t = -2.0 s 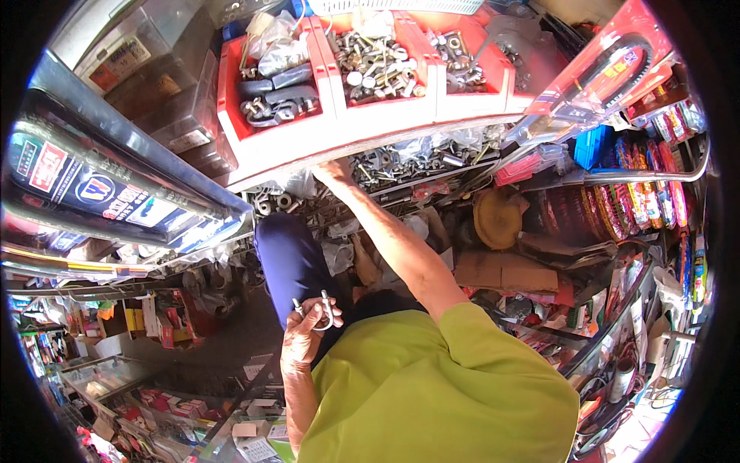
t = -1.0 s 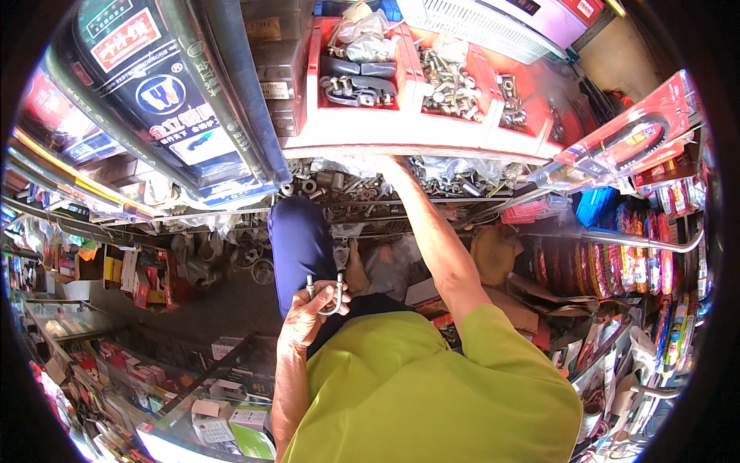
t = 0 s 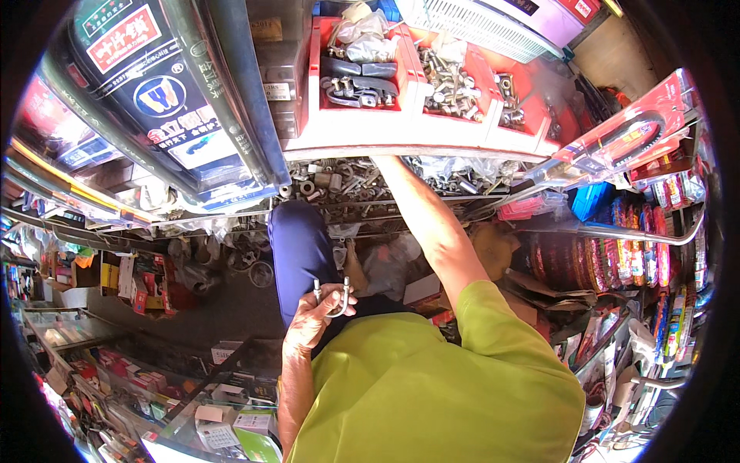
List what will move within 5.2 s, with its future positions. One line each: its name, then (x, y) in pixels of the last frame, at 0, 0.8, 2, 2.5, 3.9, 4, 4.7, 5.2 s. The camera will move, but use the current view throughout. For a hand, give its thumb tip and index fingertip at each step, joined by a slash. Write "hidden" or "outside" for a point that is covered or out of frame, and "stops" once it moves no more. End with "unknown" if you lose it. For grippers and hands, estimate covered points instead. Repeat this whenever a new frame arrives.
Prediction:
silver metal U-bolts: (333, 302) (331, 300) (302, 283) (293, 284) stops
silver open-end wrench: hidden hidden (352, 263) (343, 212) (400, 182) (401, 182) (395, 204) (392, 173)
left hand: (337, 294)/(349, 290) (335, 291)/(345, 289) (308, 282)/(309, 269) (278, 284)/(282, 277) (292, 286)/(290, 278) stops
right hand: (341, 122)/(349, 115) (345, 142)/(350, 132) (337, 259)/(338, 280) (326, 221)/(327, 230) (391, 144)/(387, 142) (392, 147)/(388, 145) (369, 184)/(367, 192) (381, 180)/(380, 175)

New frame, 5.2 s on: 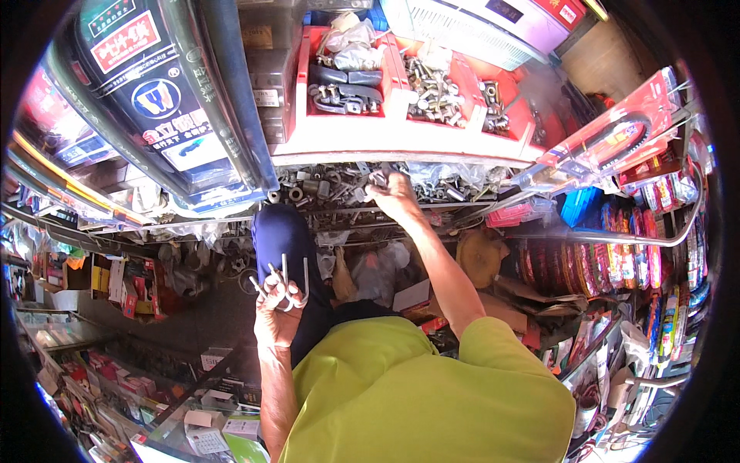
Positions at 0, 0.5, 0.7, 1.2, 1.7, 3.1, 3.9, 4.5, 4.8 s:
silver open-end wrench: (379, 179) (424, 207) (427, 213) (444, 218) (450, 218) (322, 181) (411, 200) (446, 198) (436, 195)
right hand: (368, 186)/(367, 182) (403, 173)/(410, 169) (413, 183)/(418, 177) (428, 184)/(431, 183) (436, 187)/(439, 186) (321, 179)/(324, 169) (394, 183)/(412, 188) (432, 197)/(443, 197) (430, 198)/(433, 194)

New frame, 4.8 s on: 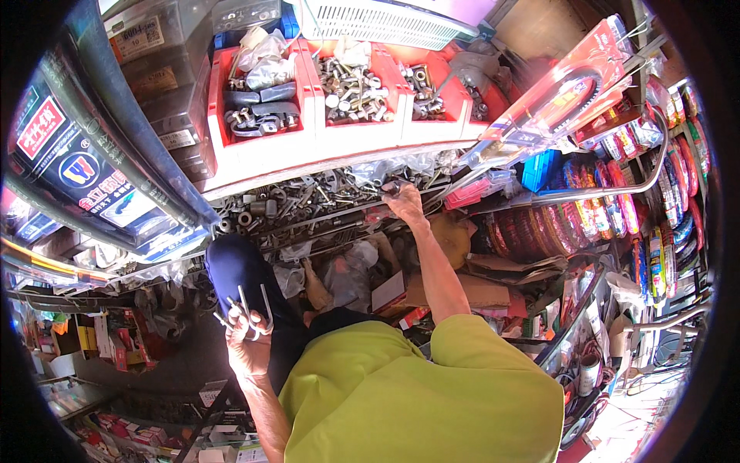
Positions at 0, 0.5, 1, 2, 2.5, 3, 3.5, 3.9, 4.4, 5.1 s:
silver open-end wrench: (392, 190) (409, 221) (403, 210) (405, 201) (394, 200) (381, 195) (374, 191) (353, 235) (312, 306) (318, 343)
clear plastic bag with metal parts: (370, 172) (370, 172) (370, 172) (370, 172) (350, 179) (334, 187) (315, 196) (298, 204) (243, 304) (266, 344)
left hand: (241, 320)/(238, 310) (241, 320)/(238, 310) (242, 321)/(237, 311) (245, 319)/(240, 308) (245, 319)/(241, 307) (243, 318)/(241, 307) (244, 319)/(241, 307) (245, 318)/(242, 305) (214, 336)/(241, 295) (198, 322)/(238, 292)
right hand: (386, 194)/(388, 189) (393, 187)/(397, 188) (392, 171)/(394, 174) (379, 161)/(380, 161) (370, 168)/(382, 168) (369, 154)/(375, 156) (362, 147)/(364, 149) (331, 198)/(333, 203) (275, 295)/(280, 300) (277, 320)/(286, 329)

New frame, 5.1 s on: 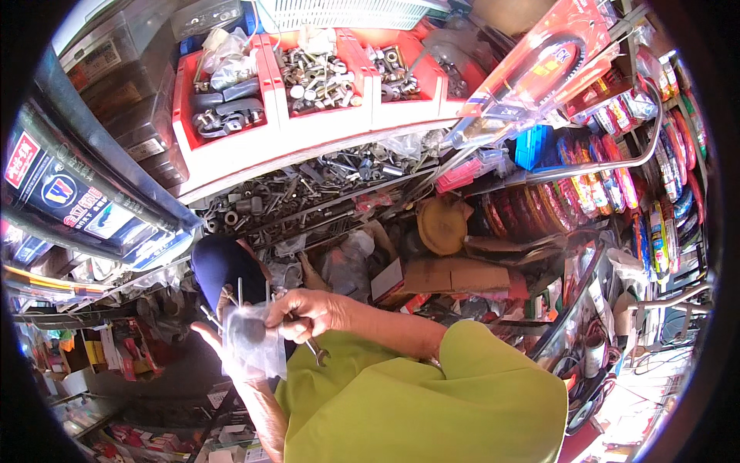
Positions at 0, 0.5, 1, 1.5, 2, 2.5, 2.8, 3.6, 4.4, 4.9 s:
silver metal U-bolts: (237, 303) (239, 313) (260, 316) (276, 313) (265, 307) (243, 312) (233, 306) (229, 322) (233, 326) (236, 328)
silver open-end wrench: (308, 338) (303, 366) (333, 287) (313, 172) (348, 206) (319, 302) (326, 263) (333, 250) (314, 265) (316, 285)
clear plastic bag with metal parts: (253, 343) (233, 361) (242, 355) (269, 345) (270, 343) (280, 319) (278, 300) (274, 295) (271, 305) (272, 309)
small gray metal part: hidden hidden hidden hidden (307, 188) (289, 302) (284, 262) (307, 244) (301, 264) (299, 283)
left hand: (191, 326)/(227, 293) (216, 325)/(227, 294) (234, 320)/(245, 301) (253, 311)/(263, 307) (242, 308)/(253, 302) (234, 308)/(257, 291) (233, 314)/(245, 289) (283, 320)/(253, 290) (276, 322)/(256, 296) (249, 323)/(259, 299)
right hand: (265, 318)/(274, 325) (254, 341)/(273, 352) (298, 260)/(305, 270) (305, 174)/(320, 169) (311, 183)/(315, 185) (284, 316)/(280, 302) (287, 276)/(290, 263) (297, 258)/(303, 250) (288, 289)/(294, 269) (290, 300)/(289, 285)

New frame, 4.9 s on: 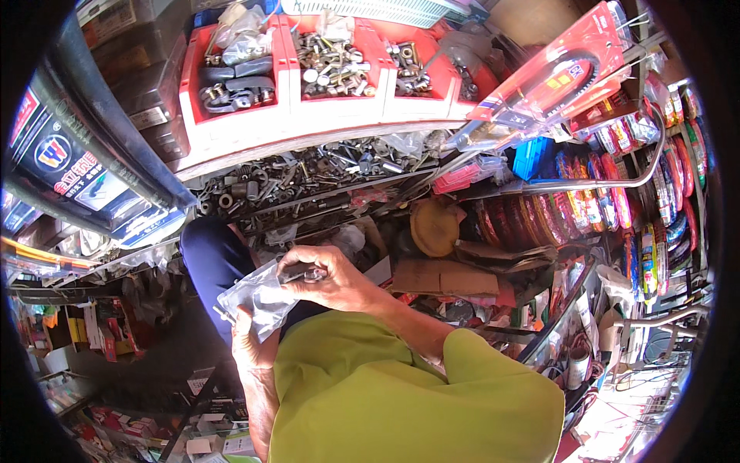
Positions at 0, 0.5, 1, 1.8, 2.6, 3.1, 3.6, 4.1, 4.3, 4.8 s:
silver metal U-bolts: (223, 315) (238, 313) (241, 311) (240, 316) (256, 314) (262, 312) (284, 324) (280, 314) (283, 315) (277, 315)
silver open-end wrench: (310, 275) (324, 271) (333, 276) (336, 279) (344, 279) (328, 293) (341, 201) (339, 178) (338, 170) (337, 152)
clear plastic bag with metal parts: (261, 297) (276, 297) (280, 304) (278, 314) (291, 318) (293, 325) (284, 320) (283, 314) (284, 314) (275, 310)
left hand: (237, 310)/(249, 286) (240, 299)/(263, 281) (238, 306)/(265, 284) (235, 314)/(272, 291) (256, 318)/(291, 294) (268, 324)/(289, 301) (244, 321)/(273, 297) (242, 314)/(270, 293) (245, 315)/(276, 294) (237, 311)/(265, 290)
right hand: (282, 289)/(282, 274) (294, 282)/(295, 268) (304, 292)/(304, 288) (309, 300)/(304, 291) (311, 303)/(313, 298) (301, 314)/(297, 308) (331, 206)/(333, 201) (364, 135)/(365, 130) (348, 148)/(351, 148) (329, 166)/(331, 155)

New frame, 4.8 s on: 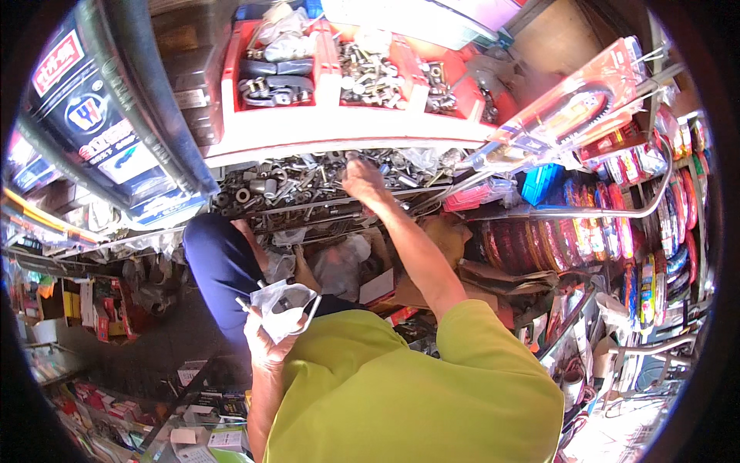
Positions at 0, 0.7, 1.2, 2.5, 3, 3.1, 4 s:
silver metal U-bolts: (283, 313) (284, 315) (251, 307) (275, 309) (264, 299) (262, 304) (298, 312)
silver open-end wrench: (354, 160) (324, 272) (276, 164) hidden (303, 256) (304, 273) (376, 180)
clear plastic bag with metal parts: (282, 308) (284, 310) (291, 310) (279, 304) (289, 304) (295, 311) (336, 199)
left hand: (245, 305)/(273, 287) (247, 306)/(278, 287) (253, 310)/(280, 291) (242, 301)/(269, 282) (261, 298)/(281, 285) (271, 302)/(289, 287) (270, 295)/(305, 294)
right hand: (345, 173)/(348, 162) (315, 276)/(318, 290) (261, 168)/(273, 164) (255, 121)/(268, 129) (289, 266)/(290, 270) (290, 291)/(296, 281) (363, 188)/(357, 191)

